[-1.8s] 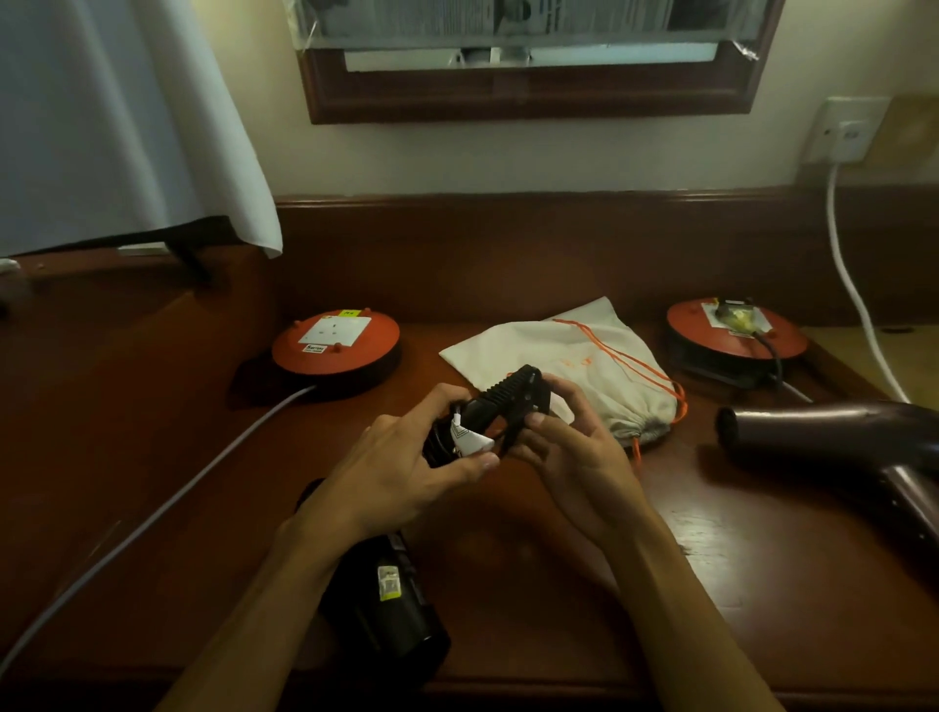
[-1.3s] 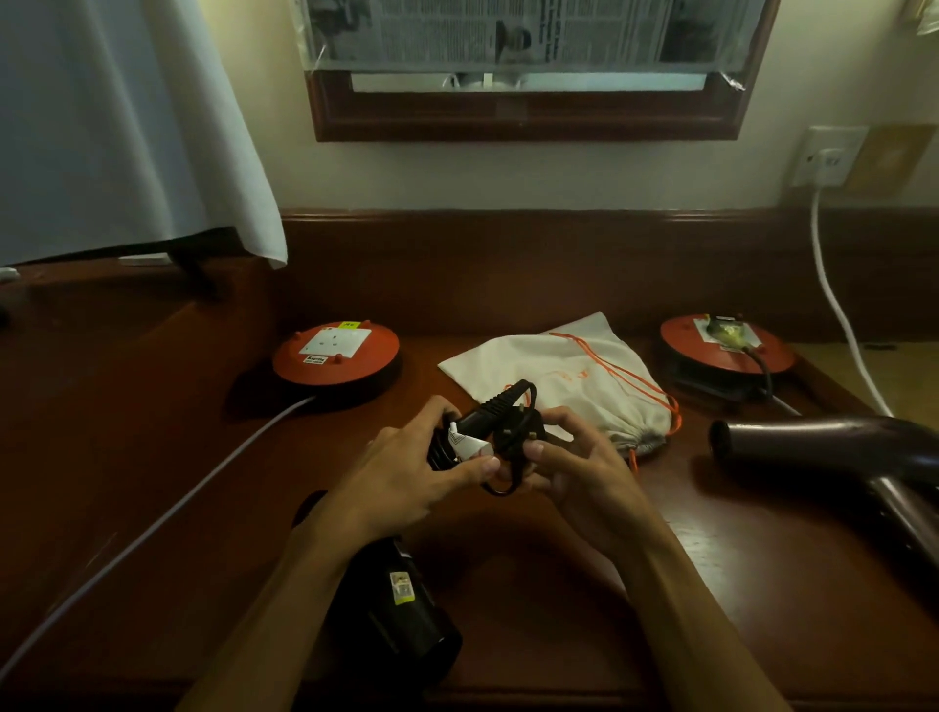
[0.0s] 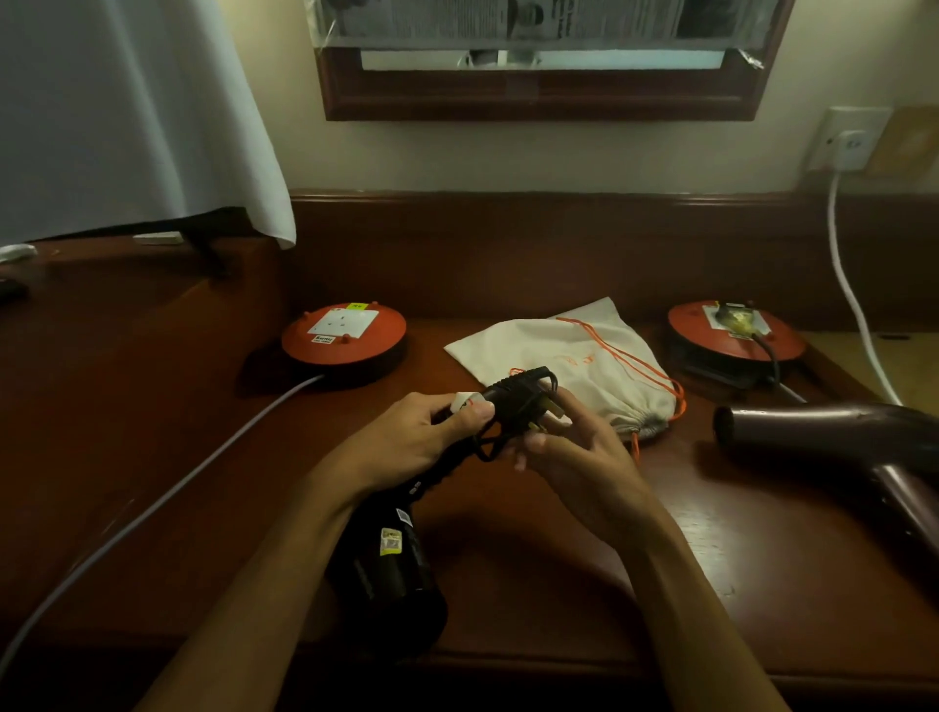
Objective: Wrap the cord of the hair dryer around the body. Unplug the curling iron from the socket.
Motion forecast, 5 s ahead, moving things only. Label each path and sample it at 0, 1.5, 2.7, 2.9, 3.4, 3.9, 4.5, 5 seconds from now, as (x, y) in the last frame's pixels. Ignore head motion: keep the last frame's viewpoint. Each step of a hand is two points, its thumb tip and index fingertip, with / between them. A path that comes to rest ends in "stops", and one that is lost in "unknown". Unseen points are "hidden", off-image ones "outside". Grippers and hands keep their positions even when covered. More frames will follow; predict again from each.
black hair dryer: (384, 521) (372, 428) (346, 408) (349, 421) (350, 402) stops
white drawstring bag with orange strings: (575, 367) (575, 367) (575, 367) (575, 367) (561, 367) (539, 368) (527, 367) (527, 367)
left hand: (490, 400)/(491, 431) (337, 420)/(309, 380) (331, 382)/(336, 326) (391, 366)/(389, 324) (582, 406)/(551, 388) (513, 401)/(500, 378) (730, 337)/(717, 321) (734, 345)/(718, 317)
right hand: (524, 439)/(513, 387) (414, 448)/(417, 438) (348, 429)/(359, 388) (474, 425)/(473, 390) (599, 416)/(589, 430) (591, 413)/(594, 400) (773, 333)/(761, 325) (763, 322)/(750, 320)

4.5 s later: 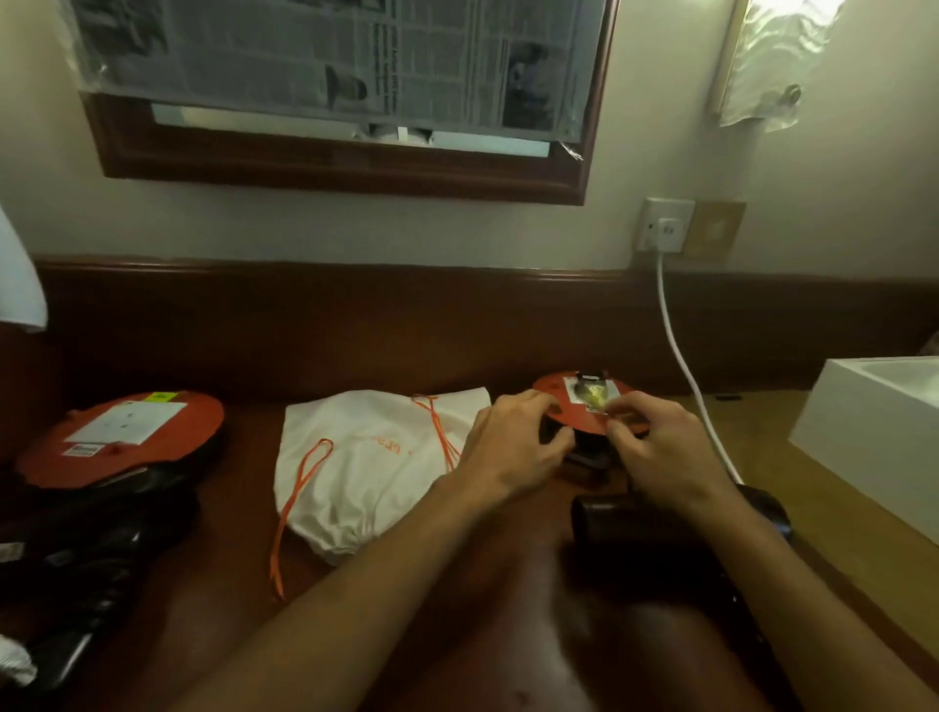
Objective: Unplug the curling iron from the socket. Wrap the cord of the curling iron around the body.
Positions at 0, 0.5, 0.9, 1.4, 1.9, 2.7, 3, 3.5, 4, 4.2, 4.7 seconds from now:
metallic purple-brown hair dryer: (690, 531) (690, 531) (690, 531) (690, 531) (690, 531) (690, 531) (726, 531) (707, 525) (436, 556) (376, 581) (322, 541)
left hand: (572, 425)/(562, 405) (588, 421)/(574, 391) (589, 422)/(575, 391) (590, 420)/(567, 385) (589, 420)/(561, 383) (489, 489)/(500, 473) (476, 529)/(499, 515) (501, 549)/(508, 483) (522, 547)/(513, 480) (455, 539)/(430, 486) (370, 496)/(356, 472)
right hand: (610, 419)/(601, 410) (613, 395)/(603, 392) (617, 392)/(607, 382) (574, 379)/(604, 383) (587, 354)/(605, 371) (512, 465)/(519, 438) (620, 505)/(631, 451) (735, 614)/(744, 547) (520, 555)/(528, 497) (516, 504)/(526, 396) (380, 539)/(372, 468)

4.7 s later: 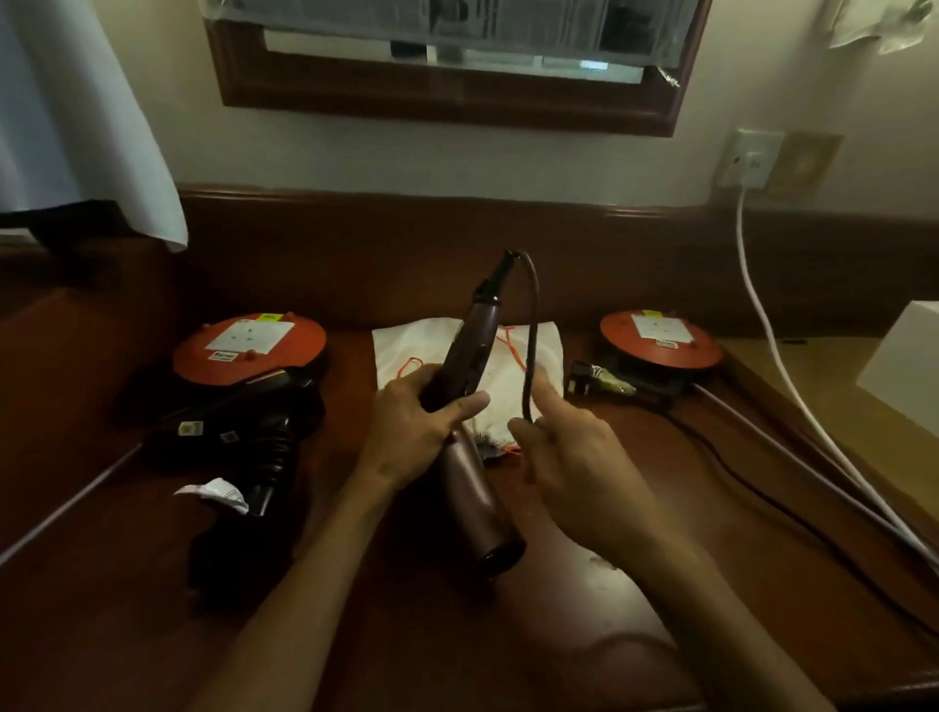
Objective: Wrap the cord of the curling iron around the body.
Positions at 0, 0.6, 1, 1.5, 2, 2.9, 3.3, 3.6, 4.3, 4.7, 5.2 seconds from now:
metallic purple-brown hair dryer: (452, 429) (453, 425) (460, 438) (460, 445) (464, 470) (463, 476) (457, 469) (454, 471) (456, 492) (465, 488) (461, 496)
left hand: (488, 396)/(468, 379) (497, 404)/(468, 370) (491, 418)/(478, 374) (491, 415)/(474, 349) (513, 457)/(512, 410) (530, 466)/(536, 409) (498, 460)/(504, 408) (495, 467)/(506, 410) (511, 491)/(531, 436) (529, 481)/(530, 424) (524, 490)/(545, 442)
right hand: (515, 423)/(504, 366) (484, 442)/(471, 450) (501, 466)/(503, 479) (523, 472)/(548, 504) (581, 425)/(583, 429) (549, 397)/(589, 405) (526, 506)/(563, 531) (525, 480)/(553, 513) (548, 437)/(564, 444) (531, 418)/(540, 437) (520, 431)/(545, 431)

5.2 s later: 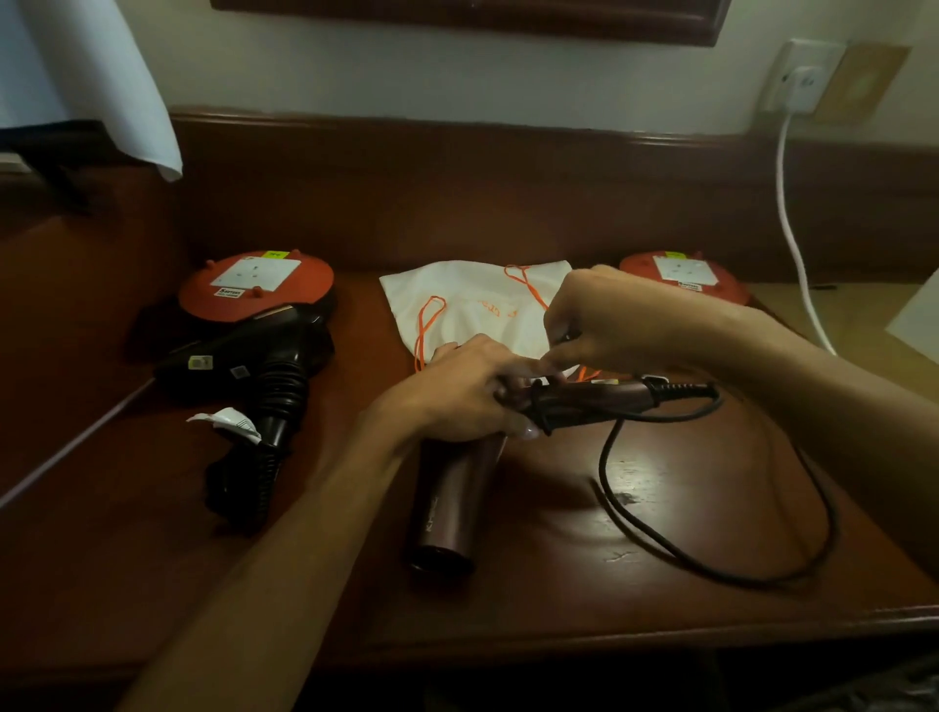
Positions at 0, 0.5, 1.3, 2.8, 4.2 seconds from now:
left hand: (536, 426)/(559, 378) (537, 417)/(542, 361) (513, 422)/(534, 371) (548, 384)/(546, 360) (557, 433)/(557, 386)
right hand: (534, 365)/(560, 366) (595, 366)/(583, 382) (558, 432)/(573, 440) (608, 507)/(619, 528) (684, 558)/(640, 529)

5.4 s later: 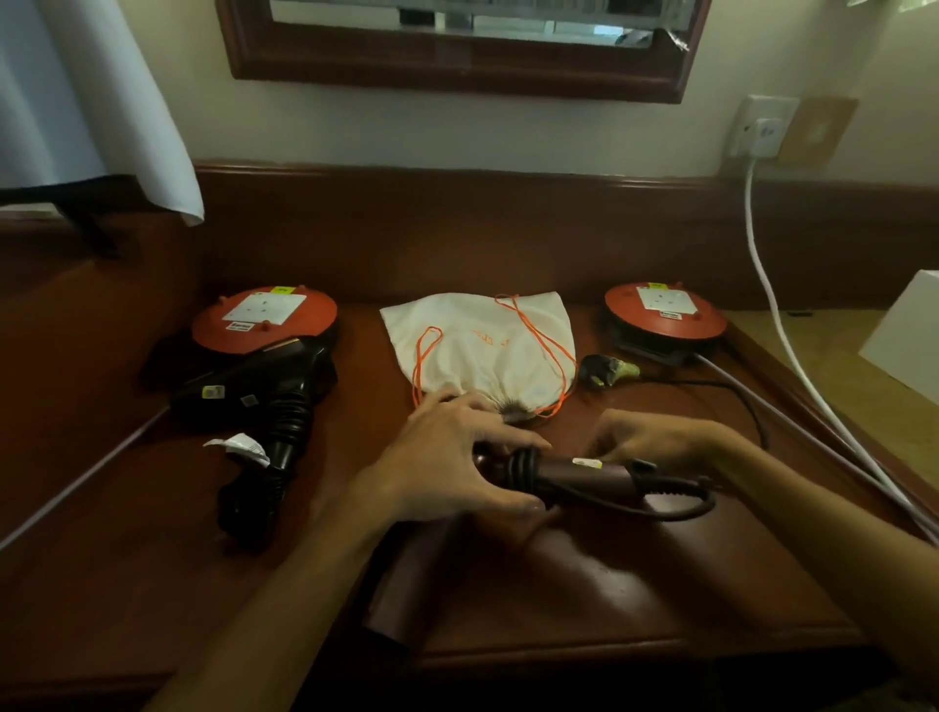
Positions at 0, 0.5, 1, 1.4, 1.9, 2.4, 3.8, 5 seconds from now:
metallic purple-brown hair dryer: (452, 492) (458, 496) (447, 478) (434, 460) (425, 469) (447, 490) (424, 462) (432, 481)
left hand: (540, 497)/(547, 432) (567, 515)/(554, 454) (541, 460)/(544, 403) (512, 442)/(512, 391) (507, 437)/(507, 407) (553, 488)/(537, 429) (505, 415)/(502, 405) (550, 482)/(519, 435)
right hand: (585, 477)/(592, 494) (557, 460)/(557, 473) (563, 422)/(546, 437) (551, 475)/(515, 446) (553, 465)/(569, 483) (543, 429)/(573, 440) (544, 481)/(530, 484) (512, 412)/(505, 407)

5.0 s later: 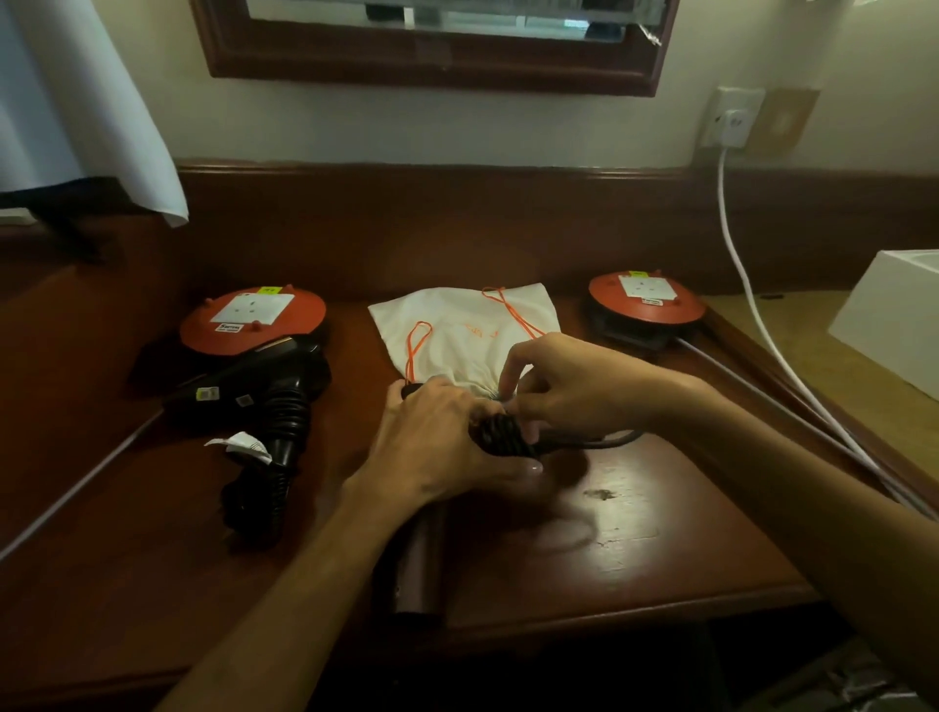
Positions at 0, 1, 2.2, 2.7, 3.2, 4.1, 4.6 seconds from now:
metallic purple-brown hair dryer: (434, 470) (437, 469) (405, 461) (398, 489) (406, 484) (433, 477) (450, 470)
left hand: (548, 464)/(516, 421) (546, 457)/(532, 399) (487, 383)/(488, 379) (514, 484)/(510, 425) (535, 455)/(536, 396) (539, 443)/(532, 388) (547, 419)/(521, 363)
right hand: (509, 398)/(501, 394) (573, 456)/(554, 472) (537, 458)/(529, 456) (528, 423)/(542, 414) (531, 432)/(543, 430) (630, 339)/(620, 342) (663, 383)/(654, 352)

